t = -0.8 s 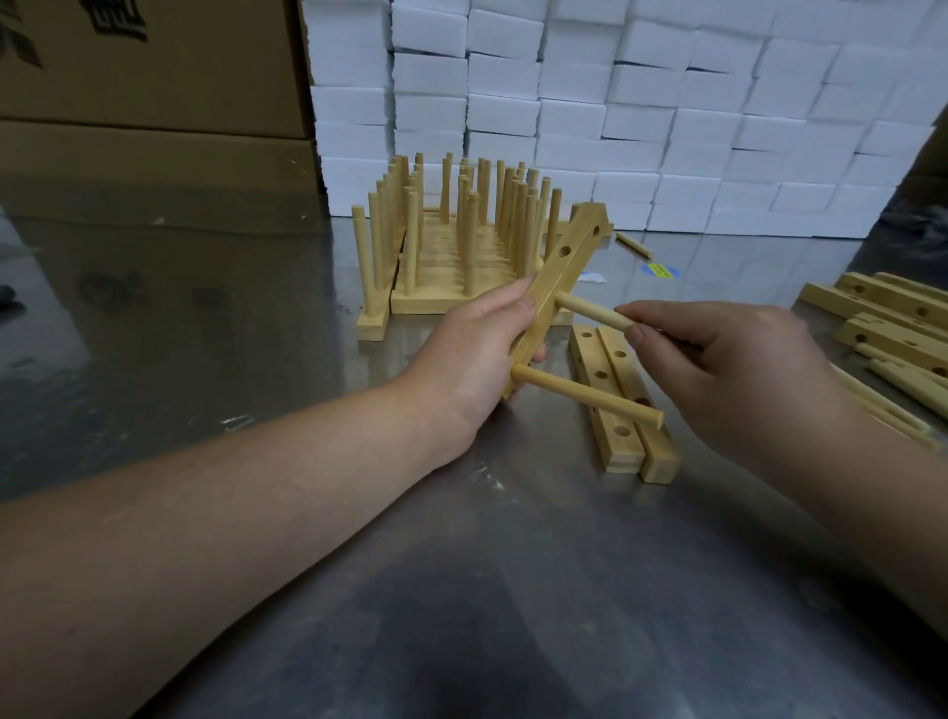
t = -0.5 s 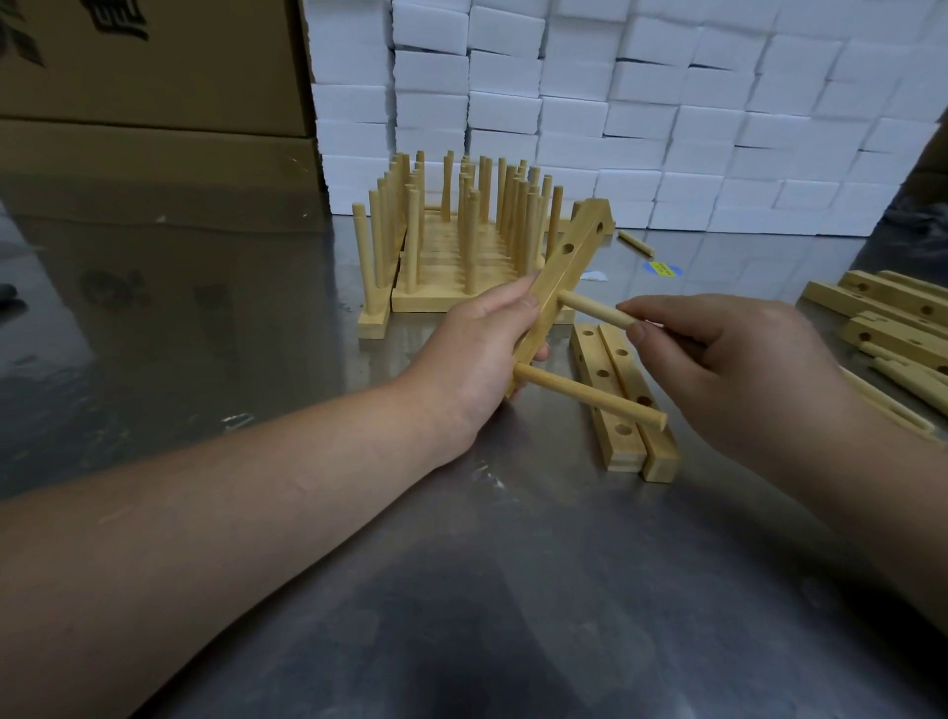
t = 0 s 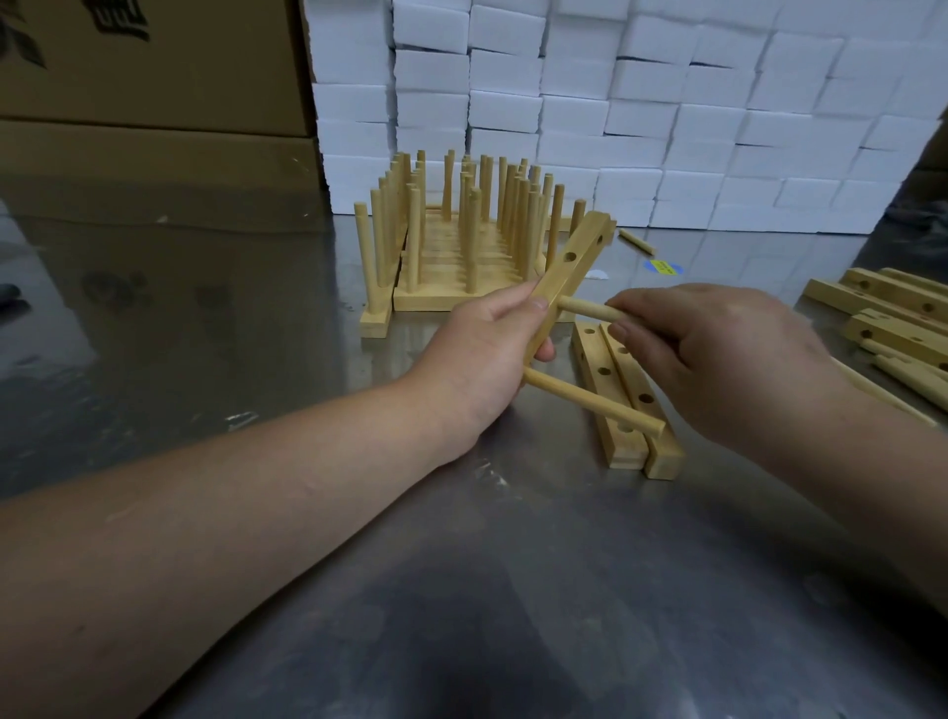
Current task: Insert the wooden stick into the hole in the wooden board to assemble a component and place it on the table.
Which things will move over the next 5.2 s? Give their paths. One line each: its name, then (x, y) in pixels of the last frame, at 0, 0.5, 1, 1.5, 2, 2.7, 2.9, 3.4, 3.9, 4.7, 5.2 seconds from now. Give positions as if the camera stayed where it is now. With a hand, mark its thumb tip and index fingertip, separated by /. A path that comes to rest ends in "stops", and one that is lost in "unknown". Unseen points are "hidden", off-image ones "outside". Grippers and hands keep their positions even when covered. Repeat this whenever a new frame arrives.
wooden board with holes: (554, 297) (555, 299) (557, 287) (546, 279) (548, 285) (550, 292) (552, 291) (573, 304) (582, 308) (586, 319) (590, 320)
wooden stick: (618, 316) (617, 320) (617, 318) (622, 309) (623, 321) (623, 326) (627, 329) (645, 359) (651, 366) (658, 384) (659, 384)
wooden stick: hidden hidden hidden hidden (866, 412) (867, 415) (835, 409) (695, 315) (701, 302) (708, 314) (722, 322)
left hand: (542, 293)/(585, 287) (548, 295)/(589, 295) (547, 293)/(574, 270) (534, 280)/(575, 262) (534, 286)/(573, 269) (535, 291)/(569, 271) (536, 291)/(576, 276) (557, 308)/(597, 290) (562, 310)/(606, 292) (573, 322)/(617, 301) (575, 323)/(619, 297)
right hand: (615, 320)/(615, 337) (609, 321)/(609, 344) (616, 295)/(594, 334) (657, 257)/(626, 310) (765, 375)/(790, 388) (777, 368)/(798, 370) (751, 352)/(757, 356) (673, 316)/(650, 251) (684, 291)/(666, 280) (674, 289)/(673, 318) (686, 270)/(658, 308)

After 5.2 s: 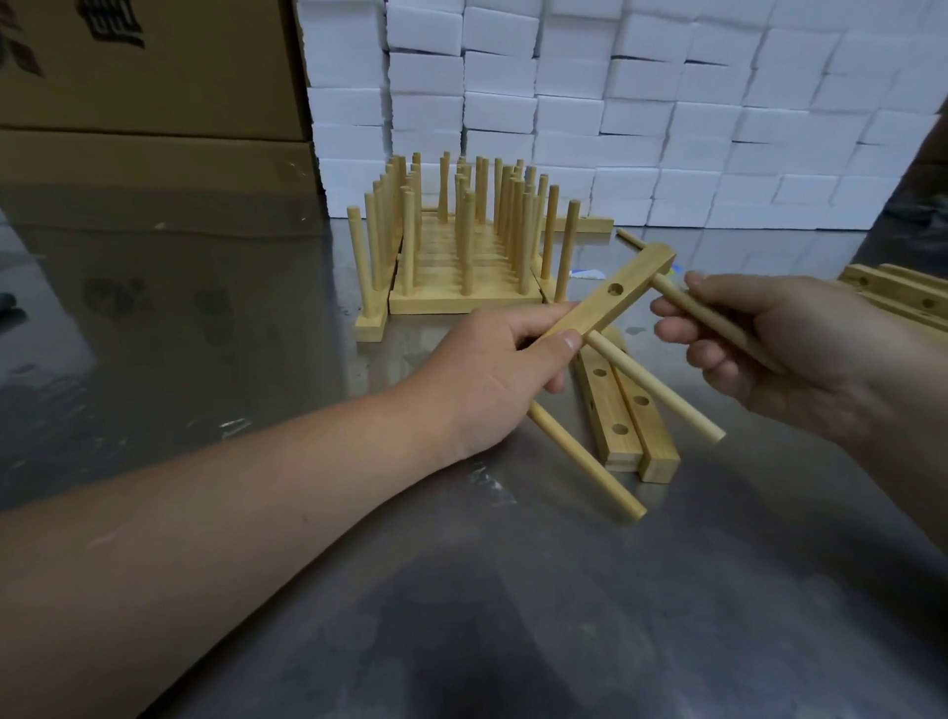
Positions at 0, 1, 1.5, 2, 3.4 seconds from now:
wooden board with holes: (584, 322) (565, 306) (517, 318) (473, 323) (474, 318)
wooden stick: (655, 385) (600, 227) (540, 247) (482, 260) (474, 258)
wooden stick: (717, 322) (696, 242) (617, 263) (543, 261) (541, 262)
left hand: (569, 324)/(613, 299) (461, 257)/(478, 272) (450, 302)/(440, 262) (409, 308)/(396, 303) (479, 339)/(469, 311)
right hand: (680, 270)/(653, 309) (635, 318)/(633, 297) (655, 315)/(637, 298) (656, 321)/(636, 329) (633, 326)/(619, 347)

